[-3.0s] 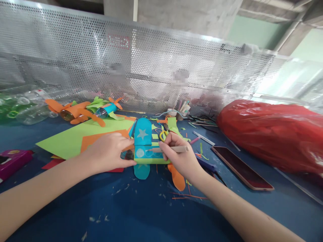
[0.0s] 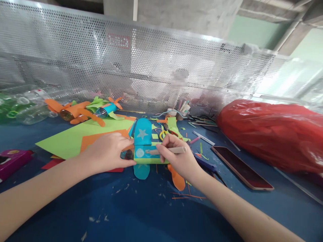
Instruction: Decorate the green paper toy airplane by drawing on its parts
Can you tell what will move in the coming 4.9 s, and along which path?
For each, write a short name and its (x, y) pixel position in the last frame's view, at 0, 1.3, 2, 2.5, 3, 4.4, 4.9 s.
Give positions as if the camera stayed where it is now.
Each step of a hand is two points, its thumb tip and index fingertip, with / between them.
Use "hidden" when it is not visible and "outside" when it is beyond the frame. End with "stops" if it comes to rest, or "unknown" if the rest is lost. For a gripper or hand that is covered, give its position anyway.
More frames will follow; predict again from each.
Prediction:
right hand: (154, 144)/(164, 149) (155, 143)/(165, 149) (157, 143)/(166, 149) (157, 143)/(166, 148) (159, 142)/(167, 148) (161, 143)/(169, 148) (161, 142)/(171, 148)

